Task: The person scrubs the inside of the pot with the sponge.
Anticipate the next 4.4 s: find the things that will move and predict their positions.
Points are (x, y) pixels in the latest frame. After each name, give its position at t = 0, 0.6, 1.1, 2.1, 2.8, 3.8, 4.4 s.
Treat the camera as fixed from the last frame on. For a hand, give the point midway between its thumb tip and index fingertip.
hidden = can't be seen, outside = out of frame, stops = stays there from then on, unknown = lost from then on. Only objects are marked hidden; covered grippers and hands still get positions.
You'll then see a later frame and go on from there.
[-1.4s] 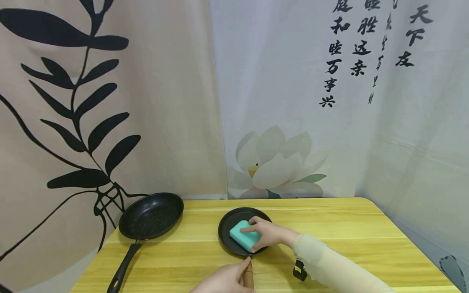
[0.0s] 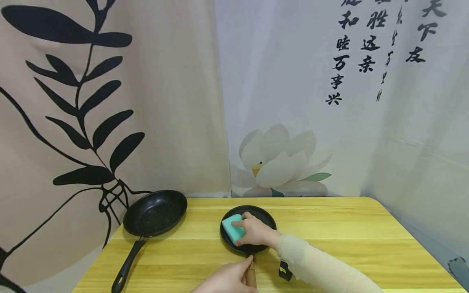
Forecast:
turquoise sponge: (234, 229) (236, 222) (241, 219) (253, 219) (254, 223) (251, 230) (250, 230)
right hand: (229, 233) (232, 227) (236, 222) (249, 222) (250, 227) (246, 235) (244, 235)

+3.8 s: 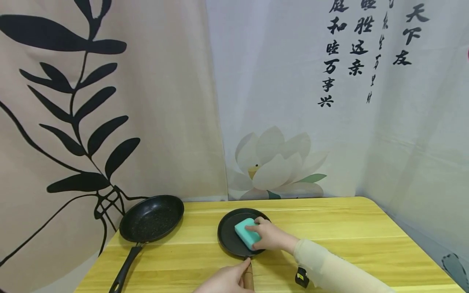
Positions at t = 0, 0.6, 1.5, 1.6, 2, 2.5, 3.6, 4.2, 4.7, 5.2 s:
turquoise sponge: (248, 233) (247, 233) (256, 223) (257, 222) (258, 222) (269, 220) (311, 207) (312, 203) (277, 195) (232, 202)
flat black pan with wooden handle: (245, 234) (245, 234) (244, 234) (245, 234) (245, 234) (256, 232) (294, 220) stops
left hand: (249, 276) (248, 275) (248, 276) (248, 276) (249, 276) (260, 272) (303, 255) (302, 250) (253, 243) (175, 231)
right hand: (243, 237) (241, 237) (250, 222) (251, 221) (254, 219) (265, 217) (309, 206) (311, 201) (275, 193) (228, 201)

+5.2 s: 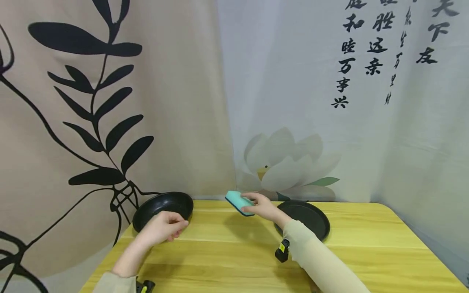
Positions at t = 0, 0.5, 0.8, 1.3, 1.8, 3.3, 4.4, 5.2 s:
turquoise sponge: (240, 203) (210, 206) (201, 213) (195, 214) (198, 213) (242, 225) (257, 225) (258, 225)
deep black frying pan with black handle: (163, 212) (163, 212) (163, 212) (163, 215) (167, 216) (221, 221) (239, 219) (239, 219)
left hand: (183, 227) (138, 232) (137, 243) (143, 249) (150, 251) (210, 259) (232, 257) (233, 258)
right hand: (236, 201) (206, 207) (197, 214) (191, 217) (196, 217) (240, 223) (253, 222) (254, 223)

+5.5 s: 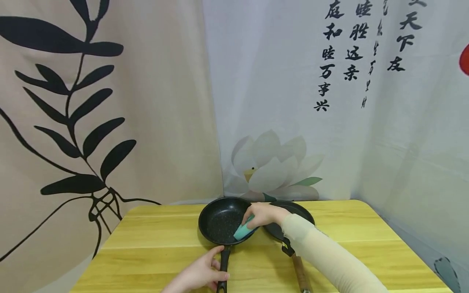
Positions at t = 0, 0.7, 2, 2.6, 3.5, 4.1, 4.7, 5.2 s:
turquoise sponge: (245, 228) (241, 233) (229, 234) (222, 234) (214, 224) (216, 217) (218, 209) (223, 208)
right hand: (241, 227) (233, 232) (218, 233) (211, 230) (204, 221) (206, 218) (212, 216) (218, 216)

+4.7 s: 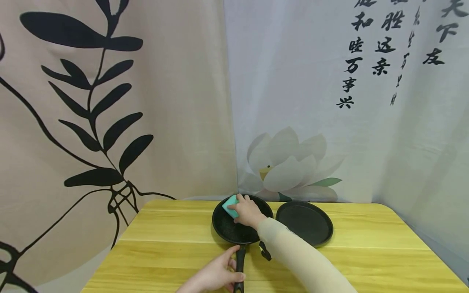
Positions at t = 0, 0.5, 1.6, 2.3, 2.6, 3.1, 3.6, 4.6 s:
turquoise sponge: (232, 207) (237, 206) (250, 206) (259, 209) (262, 211) (263, 213) (267, 216) (271, 226)
right hand: (226, 214) (232, 214) (246, 212) (256, 216) (259, 217) (258, 220) (261, 221) (263, 227)

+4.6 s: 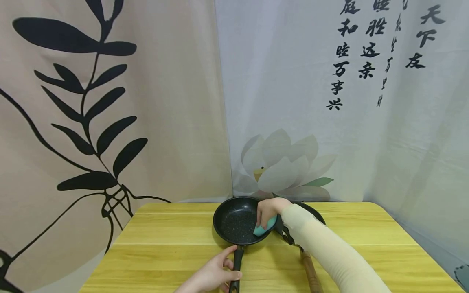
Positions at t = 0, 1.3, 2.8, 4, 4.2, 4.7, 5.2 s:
turquoise sponge: (265, 225) (259, 230) (243, 233) (227, 222) (228, 220) (230, 217) (233, 217)
right hand: (257, 227) (248, 234) (228, 230) (213, 216) (214, 214) (219, 213) (223, 217)

